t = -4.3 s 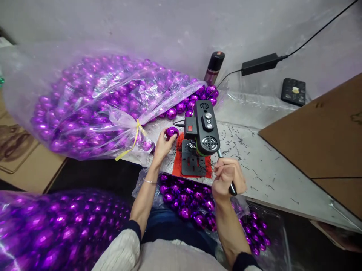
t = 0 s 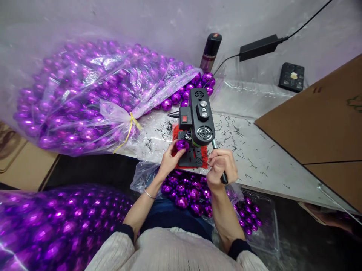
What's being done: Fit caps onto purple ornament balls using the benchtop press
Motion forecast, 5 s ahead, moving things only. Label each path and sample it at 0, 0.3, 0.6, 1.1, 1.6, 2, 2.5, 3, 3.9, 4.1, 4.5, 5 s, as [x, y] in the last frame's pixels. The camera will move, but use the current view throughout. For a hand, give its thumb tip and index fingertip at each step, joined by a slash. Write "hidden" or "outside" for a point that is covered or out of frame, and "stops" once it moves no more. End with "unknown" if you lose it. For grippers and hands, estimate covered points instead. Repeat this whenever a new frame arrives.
purple ornament ball: [182, 145] [189, 149] [192, 149] [191, 150] [191, 150] [190, 153] hidden hidden hidden hidden hidden hidden
purple ornament ball: [166, 105] [166, 105] [166, 105] [166, 105] [166, 105] [166, 105] [166, 105] [173, 119] [189, 150] stops
press lever with black grip: [223, 176] [223, 176] [222, 176] [217, 176] [215, 176] [232, 171] [223, 176] [222, 176] [224, 175] [223, 175] [223, 176] [216, 176]
left hand: [184, 149]/[179, 140] [193, 155]/[187, 141] [196, 157]/[189, 142] [196, 158]/[189, 144] [196, 158]/[189, 143] [194, 162]/[189, 147] [170, 115]/[167, 107] unknown
right hand: [219, 159]/[207, 167] [216, 159]/[206, 166] [216, 159]/[206, 166] [213, 166]/[204, 168] [214, 167]/[203, 167] [223, 153]/[211, 165] [217, 158]/[207, 167] [217, 159]/[208, 168] [218, 158]/[208, 166] [216, 158]/[207, 166] [216, 159]/[207, 165] [214, 165]/[203, 168]

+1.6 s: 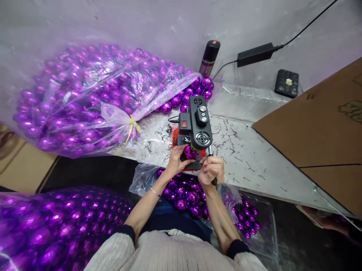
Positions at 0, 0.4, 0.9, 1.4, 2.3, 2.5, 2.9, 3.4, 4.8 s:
purple ornament ball: [166, 108] [166, 108] [166, 108] [173, 122] [189, 153] [189, 154] [190, 152] [191, 153] hidden
press lever with black grip: [213, 178] [230, 174] [221, 179] [220, 179] [222, 178] [222, 178] [221, 178] [214, 179] [222, 177]
left hand: [195, 160]/[189, 146] [193, 164]/[189, 149] [170, 117]/[167, 109] unknown
right hand: [212, 170]/[202, 170] [222, 156]/[210, 168] [216, 161]/[206, 170] [216, 162]/[207, 171] [216, 161]/[207, 169] [215, 161]/[206, 168] [214, 162]/[205, 168] [212, 168]/[202, 170] [217, 160]/[207, 169]

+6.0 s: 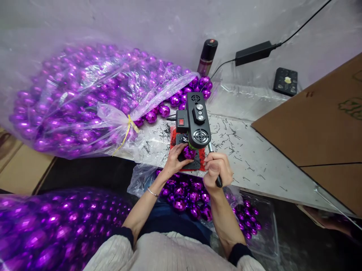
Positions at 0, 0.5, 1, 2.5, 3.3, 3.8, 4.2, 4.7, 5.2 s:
purple ornament ball: [151, 116] [151, 116] [151, 116] [176, 148] [186, 150] [188, 151] stops
press lever with black grip: [218, 179] [212, 179] [219, 178] [224, 176] [224, 176] [223, 177] [221, 177] [213, 179] [208, 178]
left hand: [193, 160]/[188, 144] [193, 161]/[188, 145] [194, 161]/[188, 146] [177, 149]/[176, 142] [189, 155]/[182, 144] [191, 158]/[185, 146] stops
right hand: [212, 163]/[203, 169] [211, 170]/[200, 171] [213, 162]/[204, 169] [216, 157]/[206, 168] [215, 156]/[207, 167] [215, 157]/[206, 167] [214, 158]/[206, 168] [210, 168]/[200, 170] [209, 169]/[198, 170]

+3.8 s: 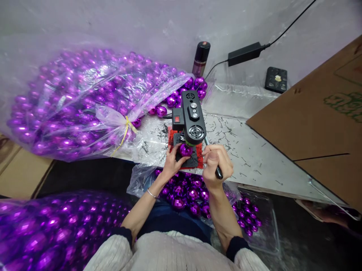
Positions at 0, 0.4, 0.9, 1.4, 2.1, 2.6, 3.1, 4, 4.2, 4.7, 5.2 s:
purple ornament ball: [161, 111] [161, 111] [161, 111] [161, 111] [161, 111] [162, 113] [173, 147] [186, 151] [186, 151] [186, 151] [185, 155]
press lever with black grip: [218, 172] [216, 172] [209, 174] [204, 174] [215, 173] [215, 173] [220, 170] [214, 173] [209, 174] [207, 174] [221, 170]
left hand: [189, 157]/[183, 145] [189, 157]/[183, 145] [189, 157]/[183, 145] [189, 157]/[183, 145] [174, 153]/[170, 138] [164, 117]/[164, 109] [175, 146]/[174, 142] [190, 157]/[183, 145] [190, 158]/[183, 146] [190, 157]/[183, 146] [188, 161]/[182, 148]
right hand: [209, 152]/[202, 163] [208, 154]/[201, 164] [206, 164]/[197, 166] [205, 165]/[195, 167] [210, 154]/[201, 166] [209, 156]/[201, 166] [212, 150]/[203, 163] [208, 157]/[200, 165] [206, 162]/[197, 167] [206, 165]/[196, 166] [214, 149]/[204, 163]

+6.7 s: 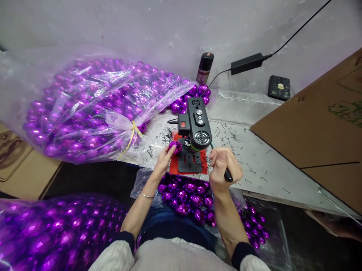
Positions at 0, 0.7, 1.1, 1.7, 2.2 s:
purple ornament ball: [175, 148] [191, 155] stops
press lever with black grip: [227, 174] [223, 176] [215, 181] [213, 180] [226, 175]
left hand: [175, 145]/[177, 145] [195, 161]/[188, 148] stops
right hand: [219, 154]/[209, 167] [215, 157]/[208, 167] [210, 167]/[202, 172] [212, 170]/[201, 171] [220, 156]/[209, 168]

